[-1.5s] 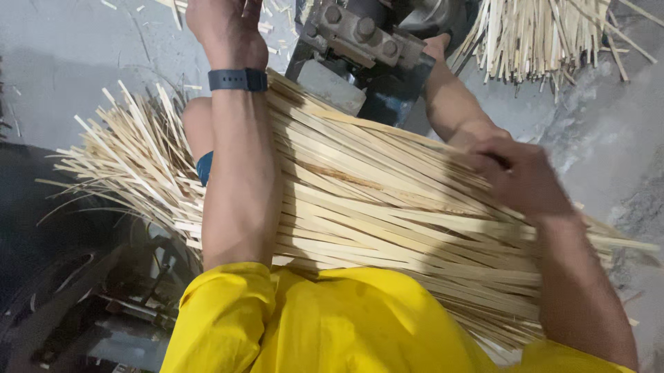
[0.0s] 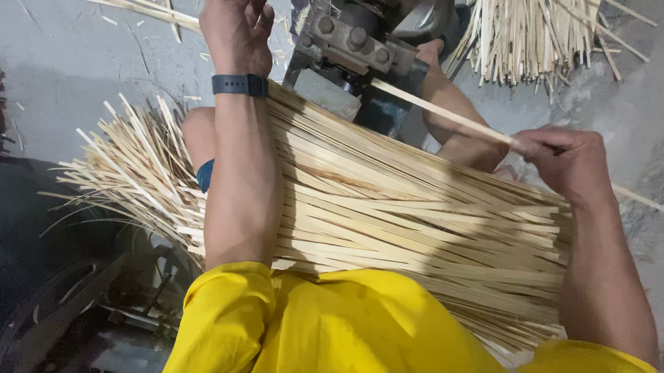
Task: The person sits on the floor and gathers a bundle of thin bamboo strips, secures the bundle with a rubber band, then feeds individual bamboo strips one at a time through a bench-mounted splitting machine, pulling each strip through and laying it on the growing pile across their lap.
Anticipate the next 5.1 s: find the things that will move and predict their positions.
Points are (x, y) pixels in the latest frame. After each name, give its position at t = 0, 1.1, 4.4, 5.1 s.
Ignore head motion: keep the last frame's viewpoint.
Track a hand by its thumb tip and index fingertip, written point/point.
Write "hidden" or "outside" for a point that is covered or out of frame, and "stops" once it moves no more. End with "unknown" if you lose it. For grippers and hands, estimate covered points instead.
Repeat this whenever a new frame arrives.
thin bamboo strip: hidden hidden (478, 168) (422, 89)
right hand: (511, 145)/(511, 141) (508, 136)/(511, 143) (499, 169)/(493, 162) (446, 103)/(445, 99)

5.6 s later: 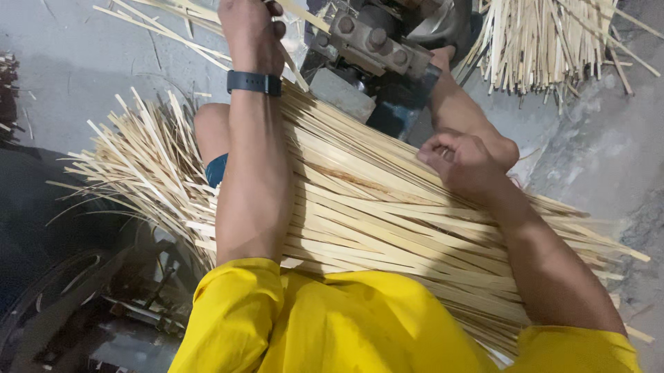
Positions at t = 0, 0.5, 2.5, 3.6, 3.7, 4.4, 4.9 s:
thin bamboo strip: hidden hidden (450, 161) (409, 82) hidden hidden hidden
left hand: outside outside outside outside/(224, 1) outside/(223, 2) outside outside
right hand: (419, 163)/(421, 161) (453, 167)/(453, 158) (450, 159)/(452, 157) (436, 153)/(442, 151) (428, 161)/(431, 158) (442, 167)/(444, 160) (464, 171)/(472, 155)

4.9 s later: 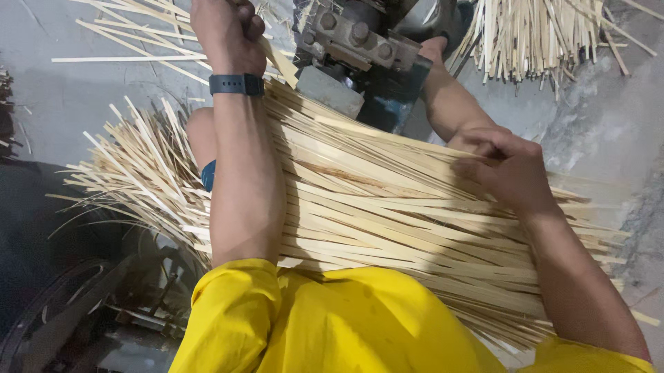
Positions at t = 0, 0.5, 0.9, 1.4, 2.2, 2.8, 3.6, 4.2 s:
thin bamboo strip: (462, 154) (526, 134) (434, 92) (275, 8) hidden hidden hidden hidden
thin bamboo strip: hidden hidden hidden hidden hidden hidden (486, 119) (517, 128)
right hand: (460, 162)/(467, 145) (523, 131)/(518, 133) (455, 102)/(455, 99) (425, 137)/(422, 133) (456, 106)/(455, 92) (414, 146)/(414, 142) (496, 134)/(487, 132) (488, 121)/(490, 116)

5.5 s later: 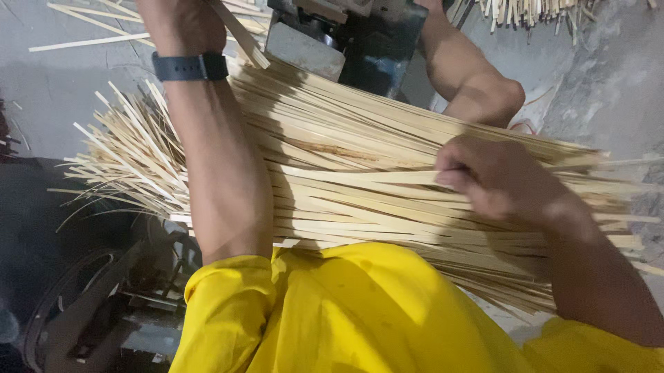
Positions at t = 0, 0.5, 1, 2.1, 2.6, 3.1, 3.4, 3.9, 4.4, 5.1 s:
thin bamboo strip: (441, 178) (511, 96) (503, 71) hidden hidden hidden hidden hidden hidden hidden
thin bamboo strip: hidden hidden hidden (521, 66) (386, 21) hidden hidden hidden hidden hidden
thin bamboo strip: hidden hidden hidden hidden hidden (427, 101) (531, 96) (413, 32) hidden hidden
thin bamboo strip: hidden hidden hidden hidden hidden hidden hidden hidden (440, 116) (504, 66)
right hand: (440, 181)/(449, 176) (528, 108)/(531, 101) (493, 75)/(496, 63) (494, 56)/(498, 59) (435, 46)/(445, 76) (425, 99)/(427, 95) (535, 95)/(528, 94) (440, 51)/(441, 63) (442, 121)/(445, 112) (468, 48)/(467, 50)

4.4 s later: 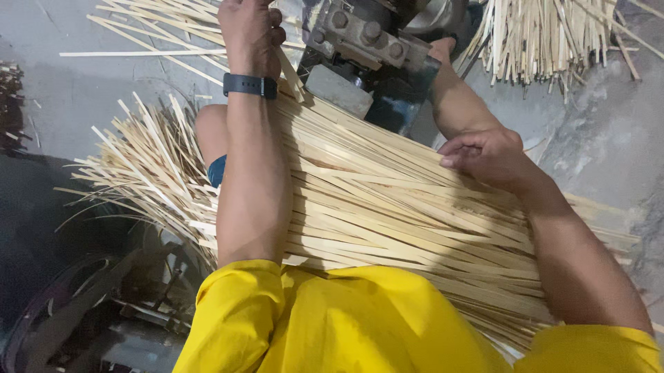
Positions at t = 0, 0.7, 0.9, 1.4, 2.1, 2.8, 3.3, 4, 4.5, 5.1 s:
handful of split bamboo strips: (278, 52) (276, 50) (277, 51) (279, 50) (264, 41) (271, 43) (224, 9) (255, 25) (270, 44) (276, 50)
thin bamboo strip: (444, 159) (503, 122) (430, 86) (287, 8) hidden hidden hidden hidden hidden hidden
thin bamboo strip: hidden hidden hidden hidden (525, 130) (403, 71) hidden hidden hidden hidden
thin bamboo strip: hidden hidden hidden hidden hidden hidden (450, 135) (528, 128) (416, 81) hidden
right hand: (446, 163)/(448, 155) (473, 104)/(471, 105) (441, 92)/(442, 106) (431, 142)/(435, 136) (512, 130)/(516, 127) (445, 117)/(446, 117) (453, 140)/(455, 137) (515, 125)/(518, 121) (443, 102)/(442, 98) (424, 173)/(430, 171)

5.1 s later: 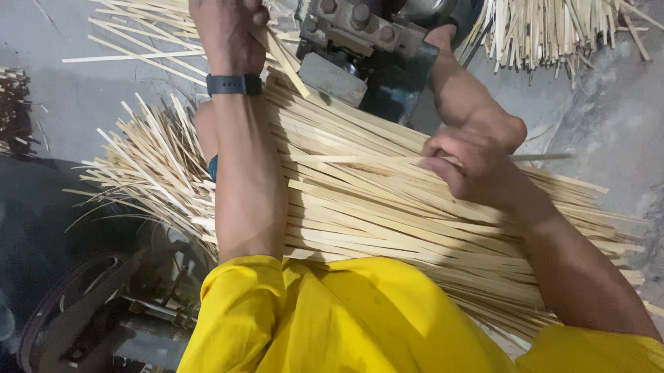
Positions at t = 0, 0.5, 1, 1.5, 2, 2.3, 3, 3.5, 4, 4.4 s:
handful of split bamboo strips: (270, 41) (251, 37) (258, 34) (268, 16) (259, 32) (259, 38) (255, 39) (262, 42) stops
thin bamboo strip: (425, 161) (530, 118) (468, 92) outside hidden hidden hidden hidden hidden hidden
thin bamboo strip: hidden hidden hidden hidden (505, 135) (505, 149) (435, 83) hidden hidden hidden
right hand: (423, 161)/(429, 158) (534, 121)/(541, 122) (477, 98)/(479, 85) (418, 145)/(419, 138) (511, 131)/(506, 132) (501, 152)/(500, 146) (448, 92)/(447, 85) (448, 138)/(455, 129) (488, 118)/(494, 105) (498, 109)/(499, 98)

